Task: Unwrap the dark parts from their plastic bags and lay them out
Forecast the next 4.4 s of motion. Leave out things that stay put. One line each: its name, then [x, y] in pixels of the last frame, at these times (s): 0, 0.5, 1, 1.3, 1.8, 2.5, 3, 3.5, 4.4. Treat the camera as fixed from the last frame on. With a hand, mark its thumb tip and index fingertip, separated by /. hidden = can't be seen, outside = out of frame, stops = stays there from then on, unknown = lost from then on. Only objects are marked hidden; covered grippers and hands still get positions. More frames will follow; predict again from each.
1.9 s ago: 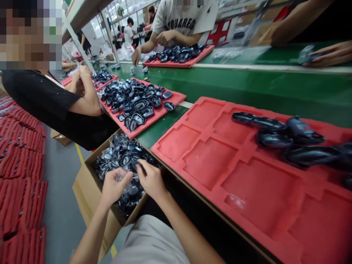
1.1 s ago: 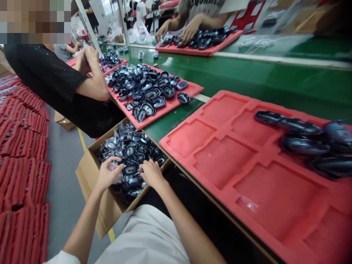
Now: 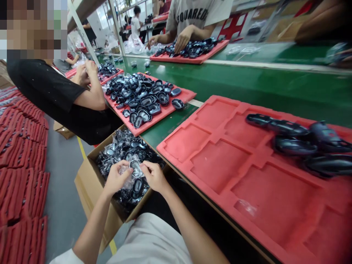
bunch of clear plastic bags: [125, 178] [124, 184] [129, 180] [119, 179] [121, 179] [133, 179] [125, 184] [124, 184] [121, 185]
dark oval plastic shell: hidden hidden hidden hidden [140, 170] [139, 167] [133, 169] [138, 172] hidden
left hand: [132, 169]/[130, 168] [131, 171]/[131, 172] [136, 171]/[129, 178] [123, 170]/[120, 166] [130, 170]/[125, 171] [140, 169]/[138, 166] [133, 172]/[128, 179] [129, 171]/[128, 176] [125, 172]/[119, 180]
right hand: [141, 161]/[148, 172] [133, 167]/[138, 176] [145, 163]/[142, 168] [145, 154]/[142, 149] [143, 170]/[145, 172] [144, 159]/[150, 168] [139, 165]/[137, 165] [136, 167]/[143, 175] [145, 183]/[137, 180]

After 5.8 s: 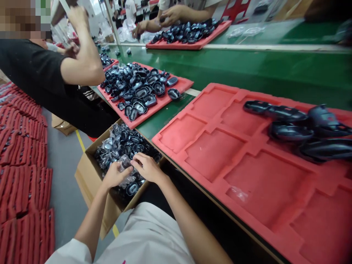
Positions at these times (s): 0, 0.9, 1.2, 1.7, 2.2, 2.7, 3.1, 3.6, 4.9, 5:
bunch of clear plastic bags: [124, 177] [115, 181] [109, 180] [120, 190] [120, 170] [128, 182] [121, 179] [115, 176] [128, 175] [129, 175]
dark oval plastic shell: [126, 162] [136, 158] hidden hidden hidden hidden hidden hidden hidden hidden
dark oval plastic shell: hidden hidden hidden [130, 173] [133, 163] [131, 169] [127, 164] [125, 160] hidden hidden
left hand: [133, 166]/[127, 173] [120, 174]/[120, 171] [107, 171]/[111, 174] [130, 176]/[128, 177] [128, 164]/[127, 162] [131, 167]/[130, 171] [126, 165]/[124, 174] [116, 163]/[117, 173] unknown
right hand: [132, 160]/[134, 164] [135, 159]/[136, 161] [119, 154]/[114, 154] [128, 165]/[124, 169] [139, 157]/[134, 158] [133, 158]/[142, 167] [129, 159]/[129, 166] [128, 158]/[124, 156] [135, 154]/[140, 161] [131, 161]/[135, 162]

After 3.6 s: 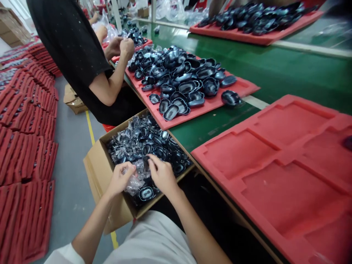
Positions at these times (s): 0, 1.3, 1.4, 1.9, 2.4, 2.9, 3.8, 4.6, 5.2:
bunch of clear plastic bags: [134, 180] [148, 182] [149, 182] [141, 184] [132, 174] [123, 172] [147, 184] [141, 189] [137, 177]
dark oval plastic shell: hidden [157, 172] [155, 168] [147, 173] [141, 144] hidden hidden hidden hidden
dark oval plastic shell: hidden hidden hidden hidden hidden [136, 159] [154, 170] [149, 175] [147, 151]
right hand: [150, 161]/[144, 157] [164, 162]/[168, 172] [158, 169]/[162, 171] [152, 175]/[143, 172] [138, 144]/[137, 141] [137, 158]/[136, 146] [162, 164]/[167, 178] [153, 169]/[151, 172] [147, 148]/[144, 149]

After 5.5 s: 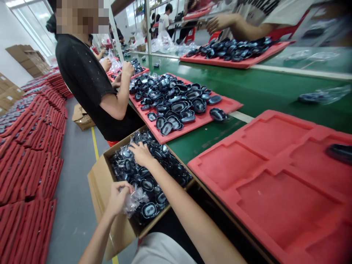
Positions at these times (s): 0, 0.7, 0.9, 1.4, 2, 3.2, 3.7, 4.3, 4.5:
bunch of clear plastic bags: [135, 199] [130, 185] [138, 189] [148, 196] [135, 194] [147, 199] [148, 202] [132, 194] [128, 190]
dark oval plastic shell: hidden [149, 174] [148, 178] [158, 183] hidden hidden hidden hidden hidden
left hand: [129, 188]/[132, 194] [135, 171]/[131, 181] [145, 173]/[141, 181] [154, 179]/[151, 186] [134, 185]/[135, 174] [152, 179]/[148, 185] [148, 181]/[140, 193] [126, 187]/[132, 179] [122, 182]/[126, 182]
right hand: [136, 154]/[130, 153] [155, 168]/[156, 170] [154, 174]/[156, 172] [162, 172]/[168, 184] [143, 155]/[140, 150] [159, 174]/[166, 185] [161, 171]/[159, 178] [138, 161]/[131, 161] [139, 161]/[134, 161]

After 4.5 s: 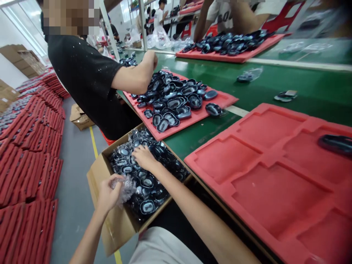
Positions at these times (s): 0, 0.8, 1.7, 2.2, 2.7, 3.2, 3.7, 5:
bunch of clear plastic bags: [126, 188] [148, 200] [134, 191] [122, 178] [144, 195] [147, 199] [132, 193] [140, 180]
dark oval plastic shell: [134, 158] [155, 184] hidden hidden hidden hidden hidden hidden
dark oval plastic shell: hidden hidden hidden [136, 158] [146, 175] [150, 177] hidden hidden
left hand: [120, 180]/[124, 181] [150, 184]/[147, 191] [131, 185]/[133, 176] [122, 170]/[123, 175] [147, 176]/[142, 184] [150, 181]/[140, 192] [129, 180]/[129, 171] [144, 170]/[144, 172]
right hand: [136, 159]/[131, 159] [161, 168]/[165, 181] [140, 152]/[134, 147] [135, 158]/[132, 149] [154, 171]/[164, 183] [158, 171]/[154, 173] [143, 145]/[139, 144] [149, 165]/[156, 175]

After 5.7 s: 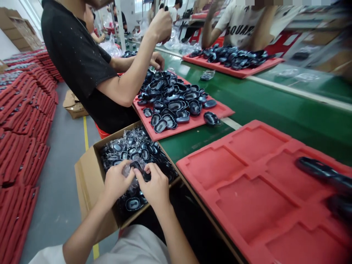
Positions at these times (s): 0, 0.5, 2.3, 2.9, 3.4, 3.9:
bunch of clear plastic bags: [129, 177] [136, 190] [120, 177] [124, 179] [135, 190] [134, 191]
dark oval plastic shell: [136, 169] [140, 178] hidden hidden hidden hidden
dark oval plastic shell: hidden hidden [139, 138] [139, 173] [140, 178] [142, 176]
left hand: [133, 168]/[133, 165] [136, 170]/[138, 171] [116, 167]/[120, 170] [130, 167]/[131, 172] [140, 176]/[136, 182] [140, 172]/[135, 180]
right hand: [140, 168]/[144, 174] [157, 160]/[158, 170] [139, 140]/[136, 138] [141, 172]/[139, 163] [146, 172]/[150, 184] [147, 173]/[148, 177]

